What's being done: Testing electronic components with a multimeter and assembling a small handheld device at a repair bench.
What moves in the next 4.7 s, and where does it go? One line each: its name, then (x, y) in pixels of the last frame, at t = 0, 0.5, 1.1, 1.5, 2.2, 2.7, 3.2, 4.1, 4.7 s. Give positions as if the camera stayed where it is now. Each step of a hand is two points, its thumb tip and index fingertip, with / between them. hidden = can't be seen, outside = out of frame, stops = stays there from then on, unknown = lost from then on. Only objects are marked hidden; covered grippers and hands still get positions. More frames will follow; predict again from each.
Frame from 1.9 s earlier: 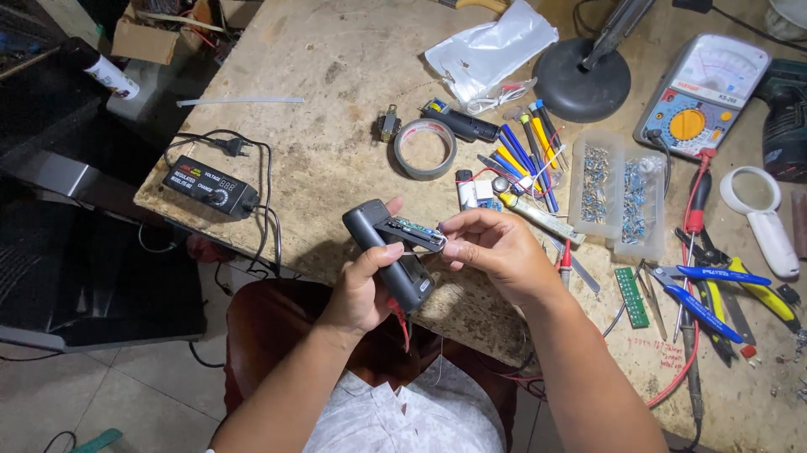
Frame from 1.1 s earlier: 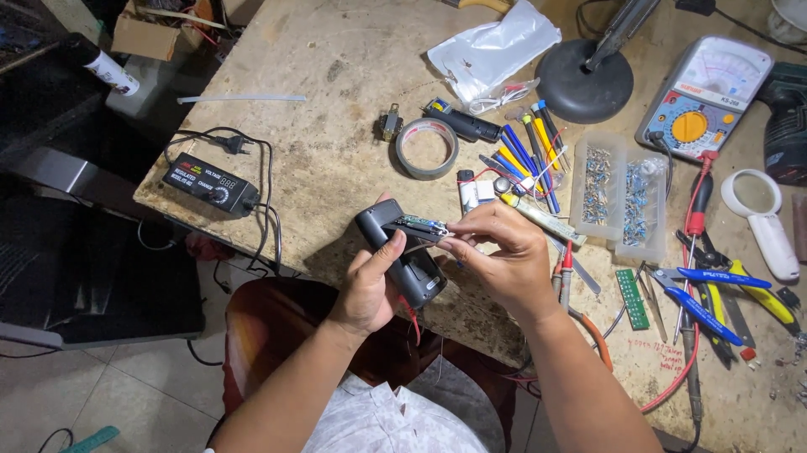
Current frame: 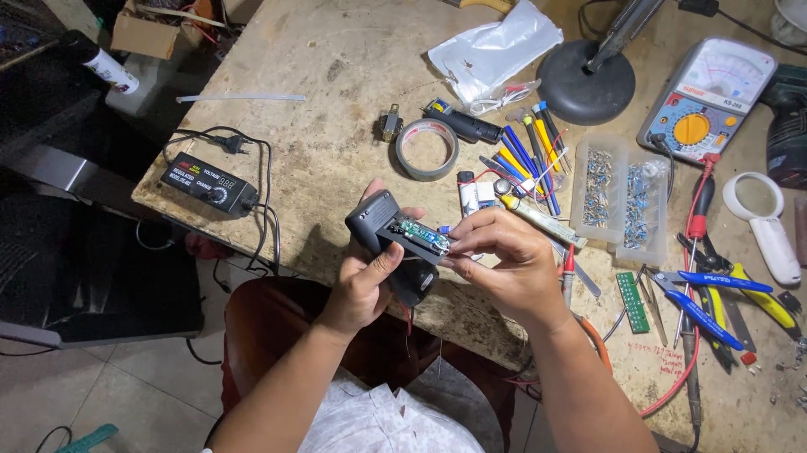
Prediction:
black digital multimeter: (391, 249) (391, 252) (401, 261) (397, 258) (378, 263) (349, 304) (346, 366) (367, 410) (370, 388)
black battery cover with circuit board: (416, 239) (416, 238) (420, 237) (417, 240) (405, 247) (387, 279) (381, 373) (360, 363) (374, 342)
left hand: (398, 244)/(378, 188) (400, 240)/(379, 191) (406, 228)/(423, 229) (396, 240)/(396, 207) (411, 271)/(355, 211) (380, 307)/(360, 262) (375, 407)/(343, 385) (333, 356)/(366, 348) (351, 336)/(385, 357)
right hand: (441, 257)/(449, 245) (448, 250)/(450, 253) (454, 242)/(453, 248) (449, 247)/(449, 250) (439, 258)/(443, 250) (426, 283)/(424, 274) (418, 391)/(415, 360) (389, 376)/(386, 355) (393, 343)/(396, 321)

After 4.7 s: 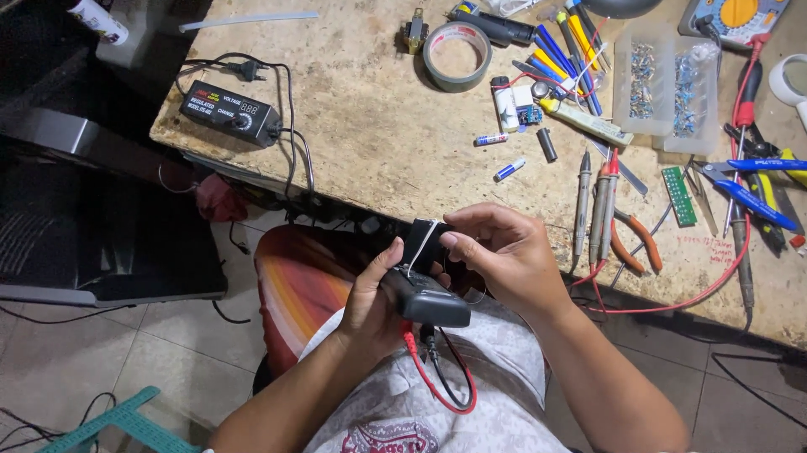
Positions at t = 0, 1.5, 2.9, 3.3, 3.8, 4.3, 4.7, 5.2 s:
black digital multimeter: (422, 292) (435, 294) (443, 305) (444, 308) (442, 292) (438, 159) (555, 77) (552, 81)
black battery cover with circuit board: (425, 244) (439, 245) (447, 258) (452, 271) (450, 262) (439, 123) (570, 41) (565, 44)
left hand: (399, 244)/(434, 263) (414, 236)/(435, 251) (435, 250)/(439, 263) (437, 266)/(440, 271) (433, 252)/(447, 266) (420, 114)/(452, 118) (550, 29)/(558, 39) (542, 28)/(558, 53)
right hand: (447, 239)/(448, 218) (469, 237)/(459, 232) (467, 253)/(464, 238) (469, 273)/(475, 250) (485, 270)/(485, 252) (713, 207)/(737, 194) (684, 218)/(702, 205) (749, 191)/(762, 190)

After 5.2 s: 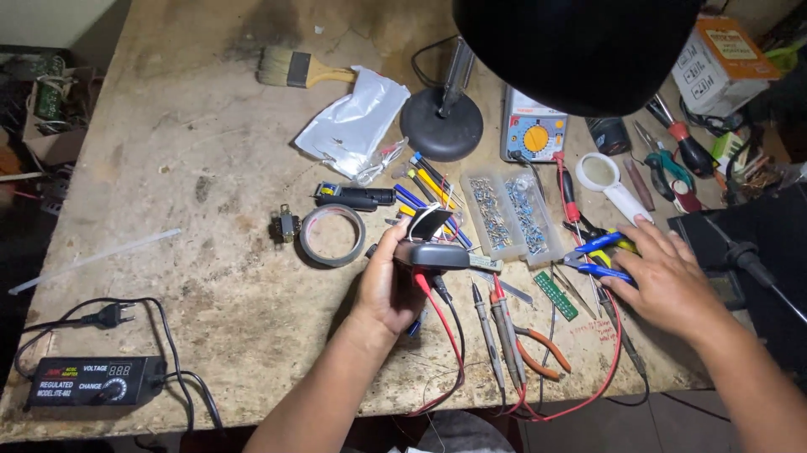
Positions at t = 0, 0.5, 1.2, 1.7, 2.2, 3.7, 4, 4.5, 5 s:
black digital multimeter: (430, 255) (449, 275) (453, 281) (454, 284) (455, 287) (454, 285) (454, 286) (454, 285) (444, 286)
black battery cover with circuit board: (429, 224) (450, 241) (453, 250) stops
blue-handled flush cutters: (598, 257) (604, 227) (528, 251) (519, 242) (515, 246) (515, 243) (515, 243) (513, 248) (597, 269)
left hand: (405, 220)/(426, 227) (423, 240)/(442, 244) (426, 246)/(441, 250) (426, 247)/(438, 248) (428, 247)/(440, 250) (426, 249)/(441, 243) (426, 248)/(437, 252) (427, 247)/(448, 250) (423, 241)/(450, 242)
right hand: (607, 279)/(615, 270) (615, 270)/(585, 223) (522, 271)/(521, 224) (524, 254)/(509, 213) (527, 249)/(530, 244) (495, 261)/(511, 216) (502, 257)/(514, 222) (513, 240)/(513, 230) (569, 288)/(588, 253)

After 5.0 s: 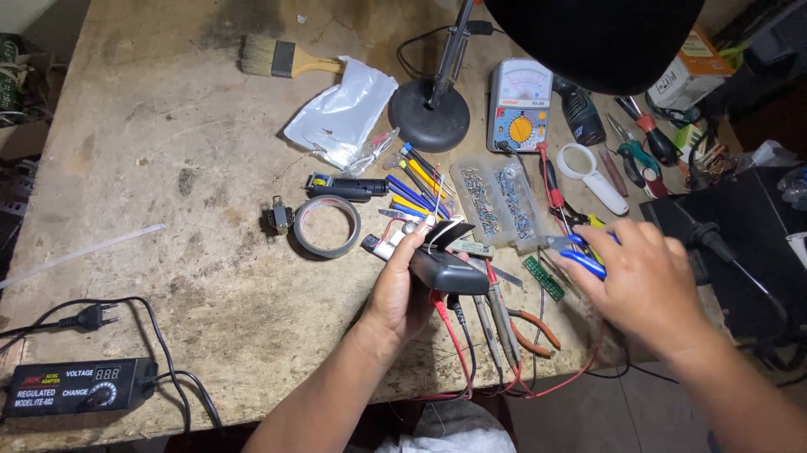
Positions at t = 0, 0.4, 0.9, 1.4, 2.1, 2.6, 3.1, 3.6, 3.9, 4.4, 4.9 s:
black digital multimeter: (445, 269) (461, 293) (483, 362) (482, 404) (484, 441) (451, 424) (412, 425) (402, 431) (403, 434) (365, 375) (345, 403)
black battery cover with circuit board: (449, 233) (472, 254) (485, 318) (480, 342) (476, 373) (446, 359) (405, 365) (392, 375) (391, 371) (343, 323) (322, 301)
blue-handled flush cutters: (581, 250) (566, 277) (582, 286) stops
left hand: (424, 226)/(448, 227) (449, 243)/(440, 227) (469, 313)/(435, 264) (454, 342)/(422, 299) (451, 382)/(420, 319) (436, 371)/(399, 325) (409, 370)/(380, 339) (407, 380)/(372, 344) (403, 379)/(376, 360) (352, 341)/(332, 335) (321, 315)/(312, 288)
right hand: (560, 267)/(576, 233) (552, 288)/(558, 266) (514, 337)/(520, 330) (502, 359)/(513, 358) (494, 386)/(505, 400) (474, 367)/(482, 368) (421, 379)/(427, 357) (411, 385)/(416, 369) (408, 372)/(413, 356) (343, 331)/(352, 307) (324, 310)/(333, 287)

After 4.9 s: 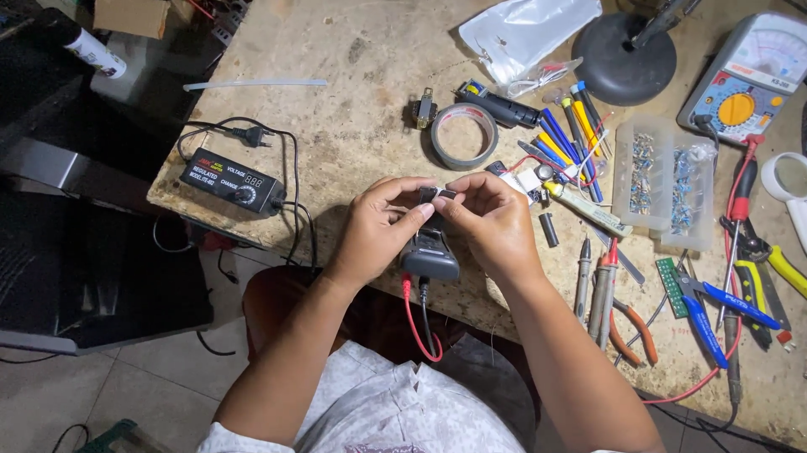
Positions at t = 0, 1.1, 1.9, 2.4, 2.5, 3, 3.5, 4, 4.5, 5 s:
black battery cover with circuit board: (435, 196) (434, 265) (431, 263) (430, 262) (431, 262) (432, 261) (431, 261) (429, 249) (420, 242) (420, 240)
left hand: (431, 207)/(433, 179) (422, 273)/(430, 279) (419, 274)/(426, 280) (429, 288)/(430, 281) (430, 289)/(429, 280) (433, 281)/(434, 280) (429, 283)/(433, 283) (418, 271)/(425, 270) (427, 270)/(419, 239) (222, 80)/(229, 71)
right hand: (433, 207)/(448, 191) (445, 282)/(452, 271) (444, 278)/(446, 275) (446, 274)/(448, 272) (445, 276)/(448, 270) (445, 281)/(451, 269) (436, 283)/(451, 277) (426, 265)/(433, 267) (476, 286)/(476, 271) (575, 241)/(572, 218)

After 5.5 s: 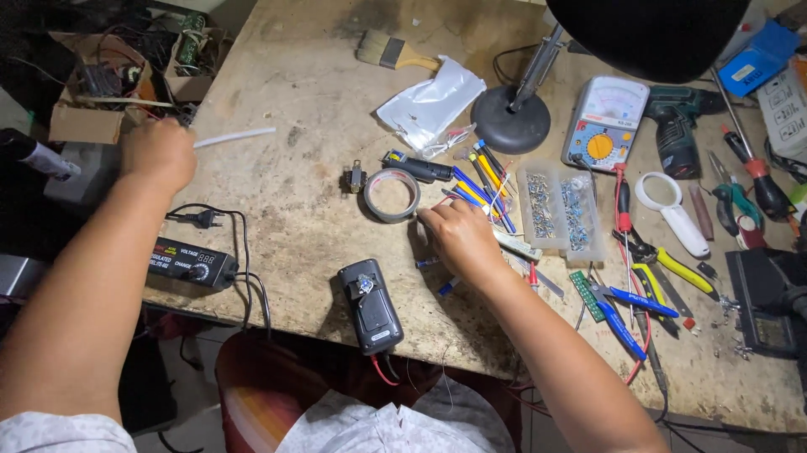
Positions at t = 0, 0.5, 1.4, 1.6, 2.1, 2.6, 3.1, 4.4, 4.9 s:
translucent hot glue stick: (208, 141) (345, 137) (388, 161) (392, 162) (404, 169) (386, 168) stops
white lighter with black top: (444, 232) (454, 235) (474, 213) (473, 214) (479, 224) stops
left hand: (182, 150)/(188, 152) (382, 155)/(371, 144) (422, 173)/(410, 164) (423, 172)/(411, 165) (438, 182)/(428, 173) (426, 185)/(420, 172) (430, 188)/(427, 174) stops
right hand: (442, 230)/(421, 212) (452, 241)/(446, 227) (484, 187)/(451, 210) (475, 188)/(459, 201) (481, 201)/(472, 227) (475, 202)/(469, 232) stops

